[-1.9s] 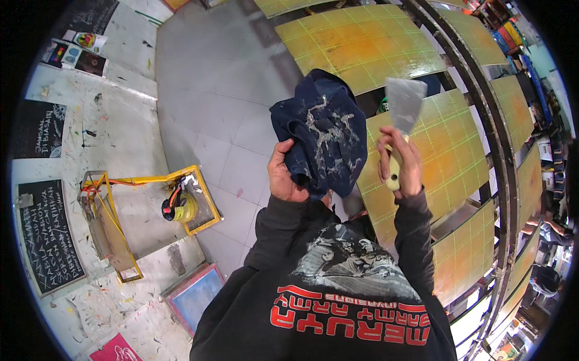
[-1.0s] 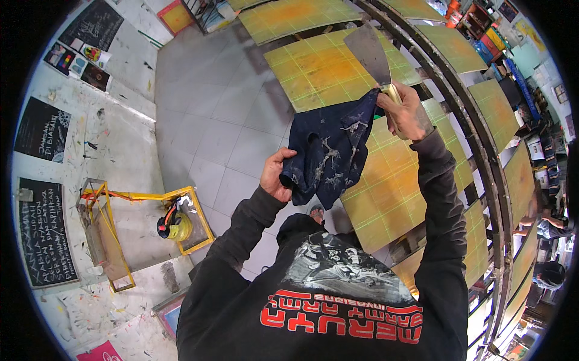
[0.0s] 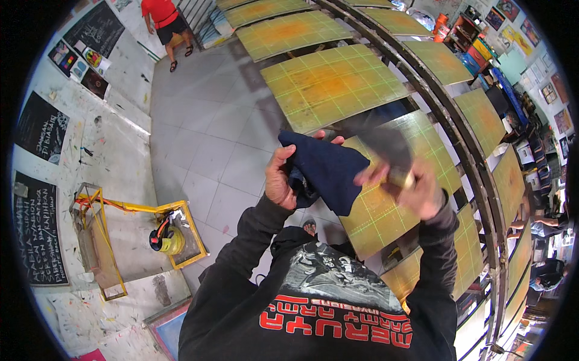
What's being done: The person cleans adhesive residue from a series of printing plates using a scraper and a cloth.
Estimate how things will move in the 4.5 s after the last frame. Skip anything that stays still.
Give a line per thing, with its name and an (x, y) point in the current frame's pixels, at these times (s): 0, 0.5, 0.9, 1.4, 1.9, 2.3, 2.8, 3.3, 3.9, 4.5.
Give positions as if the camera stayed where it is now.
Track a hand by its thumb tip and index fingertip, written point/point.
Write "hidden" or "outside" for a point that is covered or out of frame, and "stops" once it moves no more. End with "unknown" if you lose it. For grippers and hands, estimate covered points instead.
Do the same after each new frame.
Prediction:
dark navy cloth: (326, 170) (330, 172) (329, 168) (322, 167) (313, 141) (290, 153) (287, 172) (282, 167) (279, 169) (255, 196)
metal scraper with pale yellow handle: (394, 162) (355, 131) (367, 150) (350, 138) (348, 137) (363, 186) (360, 196) (376, 196) (394, 200) (425, 144)
left hand: (292, 145)/(326, 135) (299, 151)/(331, 133) (323, 166)/(324, 155) (299, 144)/(301, 127) (295, 159)/(318, 151) (282, 161)/(290, 154) (280, 179)/(287, 174) (273, 172)/(279, 165) (270, 176)/(276, 167) (250, 205)/(254, 195)
right hand: (381, 183)/(375, 173) (343, 170)/(356, 153) (345, 164)/(357, 147) (337, 159)/(342, 157) (326, 146)/(329, 149) (358, 199)/(363, 187) (357, 212)/(363, 195) (366, 213)/(378, 196) (394, 201)/(399, 197) (421, 142)/(422, 135)

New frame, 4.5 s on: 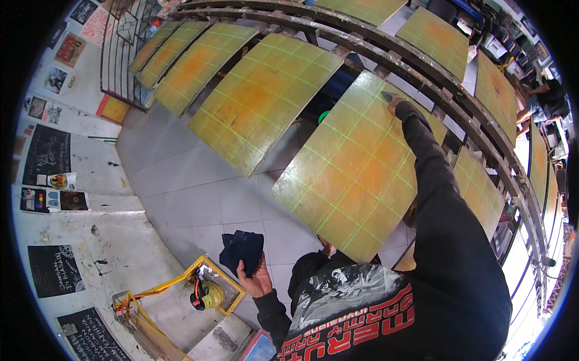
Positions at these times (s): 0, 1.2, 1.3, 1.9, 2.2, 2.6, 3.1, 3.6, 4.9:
dark navy cloth: (242, 252) (233, 269) (231, 276) (235, 274) (237, 274) (241, 270) (220, 261) (201, 182) (187, 148)
metal scraper with pale yellow handle: (392, 100) (355, 77) (373, 77) (392, 145) (301, 149) (272, 270) (344, 185) (337, 213) (394, 152)
left hand: (241, 262)/(241, 249) (231, 284)/(226, 270) (229, 288)/(225, 274) (232, 289)/(232, 275) (234, 288)/(232, 273) (237, 287)/(236, 272) (216, 276)/(217, 260) (197, 195)/(200, 186) (181, 159)/(187, 150)
right hand: (386, 100)/(383, 91) (358, 88)/(350, 77) (383, 89)/(375, 76) (394, 150)/(389, 140) (319, 159)/(308, 149) (276, 263)/(275, 276) (344, 200)/(339, 183) (336, 227)/(337, 211) (389, 160)/(394, 150)

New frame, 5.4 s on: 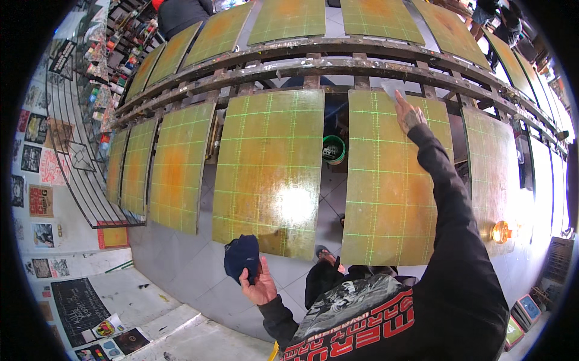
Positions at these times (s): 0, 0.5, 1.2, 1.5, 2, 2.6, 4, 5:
dark navy cloth: (242, 258) (263, 217) (218, 235) (219, 245) (233, 235) (241, 230) (266, 214) (213, 246)
metal scraper with pale yellow handle: (397, 95) (310, 232) (366, 245) (372, 229) (399, 165) (393, 193) (383, 118) (393, 264)
left hand: (244, 272)/(241, 258) (257, 230)/(271, 218) (212, 248)/(219, 233) (213, 256)/(220, 241) (224, 248)/(235, 233) (231, 245)/(242, 230) (256, 230)/(266, 213) (202, 260)/(213, 243)
right hand: (396, 107)/(398, 93) (321, 234)/(311, 235) (366, 253)/(370, 240) (371, 229)/(376, 221) (395, 166)/(400, 162) (391, 201)/(392, 191) (389, 137)/(377, 112) (391, 275)/(395, 263)

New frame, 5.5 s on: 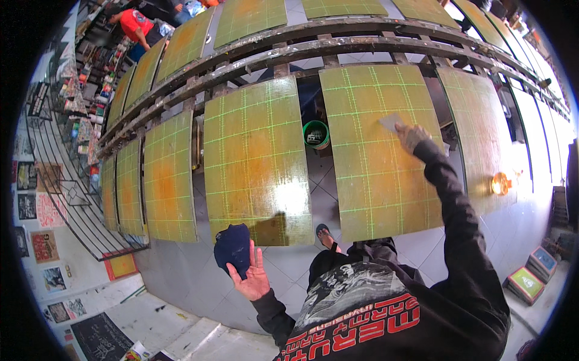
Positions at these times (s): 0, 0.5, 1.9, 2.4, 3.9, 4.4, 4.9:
dark navy cloth: (233, 250) (254, 270) (253, 254) (253, 239) (223, 275) (277, 304) (275, 312)
metal scraper with pale yellow handle: (397, 128) (390, 73) (309, 92) (339, 150) (388, 231) (306, 314) (363, 287)
left hand: (226, 267)/(234, 247) (250, 285)/(252, 268) (249, 273)/(252, 254) (249, 259)/(251, 237) (224, 294)/(229, 271) (267, 318)/(275, 304) (269, 325)/(273, 309)
right hand: (398, 131)/(398, 130) (401, 77)/(390, 72) (335, 94)/(312, 91) (350, 147)/(356, 163) (395, 235)/(384, 226) (314, 314)/(304, 315) (371, 289)/(360, 271)

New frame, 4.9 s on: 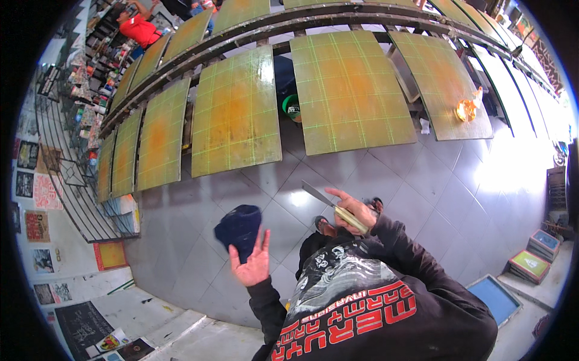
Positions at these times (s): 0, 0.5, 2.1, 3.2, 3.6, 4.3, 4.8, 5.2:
dark navy cloth: (238, 230) (388, 192) (204, 213) (183, 192) (194, 178) (207, 224) (186, 240) (169, 241)
metal scraper with pale yellow handle: (333, 207) (404, 199) (323, 141) (298, 34) (221, 139) (251, 218) (266, 177) (243, 176)
left hand: (230, 246)/(236, 227) (369, 203)/(380, 188) (195, 225)/(202, 210) (181, 197)/(187, 185) (188, 194)/(193, 180) (203, 242)/(205, 223) (185, 257)/(188, 238) (169, 257)/(170, 241)
right hand: (341, 204)/(329, 191) (405, 207)/(409, 176) (322, 146)/(323, 140) (310, 33)/(310, 29) (230, 132)/(226, 139) (255, 207)/(254, 217) (274, 185)/(263, 174) (249, 186)/(242, 175)

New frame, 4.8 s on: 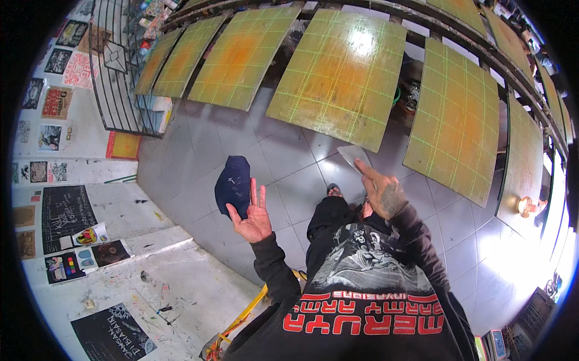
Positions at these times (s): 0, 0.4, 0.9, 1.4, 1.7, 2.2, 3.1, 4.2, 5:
dark navy cloth: (233, 186) (208, 175) (166, 157) (175, 140) (180, 133) (189, 121) (181, 119) (167, 111) (198, 108)
metal scraper with pale yellow handle: (361, 167) (330, 147) (326, 132) (333, 74) (345, 45) (361, 29) (283, 64) (305, 126) (368, 51)
left hand: (226, 206)/(235, 184) (201, 193)/(208, 174) (158, 170)/(168, 157) (165, 150)/(176, 139) unknown
right hand: (366, 180)/(359, 162) (332, 161)/(329, 145) (322, 138)/(327, 131) (327, 78)/(334, 78) (342, 46)/(350, 51) (358, 31)/(363, 33) (277, 60)/(281, 54) (300, 143)/(309, 130) (367, 57)/(371, 56)

